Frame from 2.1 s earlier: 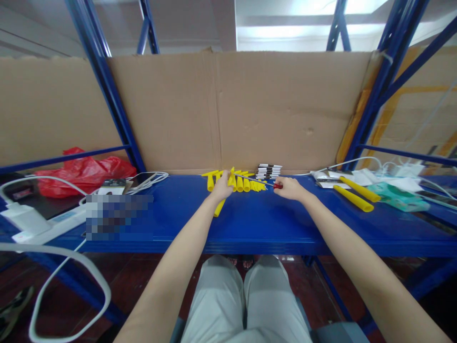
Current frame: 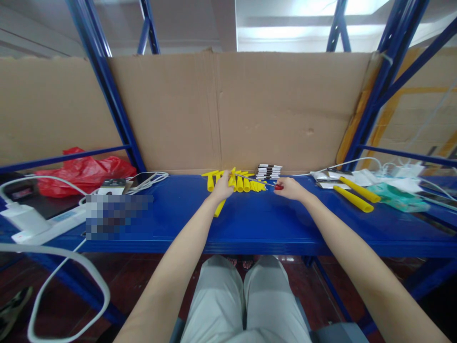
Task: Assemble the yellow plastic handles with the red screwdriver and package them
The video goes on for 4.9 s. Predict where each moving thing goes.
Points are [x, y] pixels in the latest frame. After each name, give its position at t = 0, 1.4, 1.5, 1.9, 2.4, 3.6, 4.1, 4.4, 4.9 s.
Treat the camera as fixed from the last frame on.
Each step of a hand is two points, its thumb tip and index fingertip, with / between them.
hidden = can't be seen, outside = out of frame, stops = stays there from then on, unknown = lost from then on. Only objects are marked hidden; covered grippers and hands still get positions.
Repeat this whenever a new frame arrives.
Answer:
red-handled screwdriver: [276, 187] [265, 200] stops
yellow plastic scraper handle: [224, 196] [246, 187] [248, 187] [250, 187] [250, 187] [242, 188] stops
small silver screw: hidden hidden hidden hidden [261, 180] [268, 181] [281, 186] stops
left hand: [232, 187]/[233, 174] [244, 191]/[252, 180] [246, 192]/[254, 181] [247, 193]/[256, 181] [249, 193]/[258, 180] [245, 188]/[249, 174] stops
right hand: [276, 190]/[278, 191] [258, 192]/[259, 190] [257, 188]/[257, 188] [259, 184]/[260, 188] [259, 183]/[260, 187] [269, 182]/[267, 184] [283, 187]/[281, 190] stops

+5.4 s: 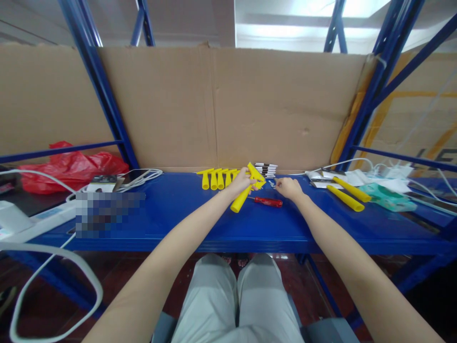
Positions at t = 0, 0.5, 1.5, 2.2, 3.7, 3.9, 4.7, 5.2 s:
yellow plastic scraper handle: [245, 193] [261, 191] [225, 173] [232, 175] [236, 190] [238, 190] [244, 187] [244, 187]
left hand: [256, 181]/[255, 170] [268, 183]/[269, 179] [228, 175]/[229, 157] [231, 179]/[236, 161] [239, 190]/[253, 185] [241, 191]/[255, 186] [244, 189]/[256, 181] [244, 189]/[255, 181]
right hand: [277, 186]/[277, 187] [284, 182]/[283, 183] [273, 189]/[264, 192] [268, 185]/[261, 184] [263, 179]/[258, 173] [259, 181]/[253, 176] [260, 178]/[252, 178] [261, 177]/[252, 177]

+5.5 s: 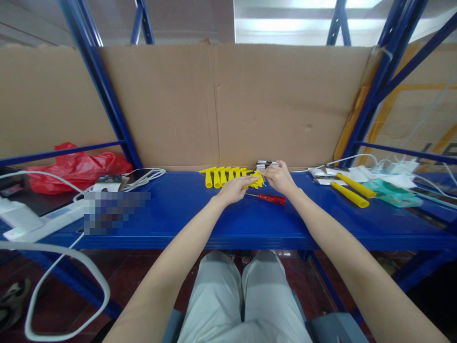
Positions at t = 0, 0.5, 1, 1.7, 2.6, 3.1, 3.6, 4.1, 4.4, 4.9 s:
yellow plastic scraper handle: [248, 185] [249, 184] [246, 180] [244, 180] [244, 182] [246, 186] [247, 186] [240, 178] stops
flat metal scraper blade: hidden [264, 170] [275, 167] [286, 175] [282, 180] [281, 181] hidden hidden hidden hidden
small yellow clamp plate: hidden hidden hidden hidden [255, 176] [257, 180] [260, 182] [263, 166] [260, 180] [257, 180]
left hand: [246, 186]/[259, 178] [248, 189]/[260, 174] [245, 186]/[254, 170] [243, 185]/[251, 169] [243, 185]/[251, 169] [245, 187]/[255, 174] [247, 191]/[259, 177] [238, 183]/[244, 169] stops
right hand: [264, 174]/[255, 174] [265, 172]/[258, 172] [276, 166]/[273, 167] [281, 178]/[282, 180] [283, 182]/[282, 180] [284, 178]/[282, 175] [262, 182]/[249, 177] [268, 171]/[264, 171] [261, 177]/[262, 177] [255, 175]/[254, 175]

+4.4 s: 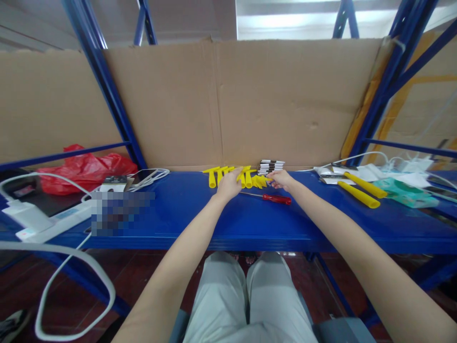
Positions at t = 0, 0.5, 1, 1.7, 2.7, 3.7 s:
yellow plastic scraper handle: [241, 176] [241, 177] [245, 180] [254, 174] [205, 177] [206, 177]
left hand: [237, 180]/[243, 168] [239, 181]/[245, 168] [243, 183]/[251, 172] [248, 184]/[253, 168] [206, 181]/[205, 176] [214, 182]/[211, 174]
right hand: [265, 176]/[266, 176] [259, 174]/[258, 174] [258, 168]/[257, 177] [272, 164]/[271, 165] [282, 161]/[281, 163] [278, 165]/[277, 165]

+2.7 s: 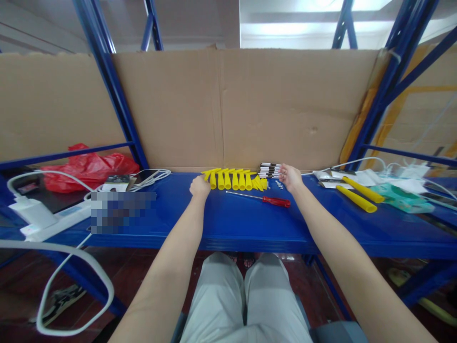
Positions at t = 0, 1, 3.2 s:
yellow scraper with packaging card: [356, 187] [356, 187] [359, 175]
left hand: [207, 182]/[206, 177] [214, 184]/[211, 175] [225, 183]/[223, 178]
right hand: [282, 165]/[281, 167] [278, 169]/[277, 168] [370, 185]/[379, 182]

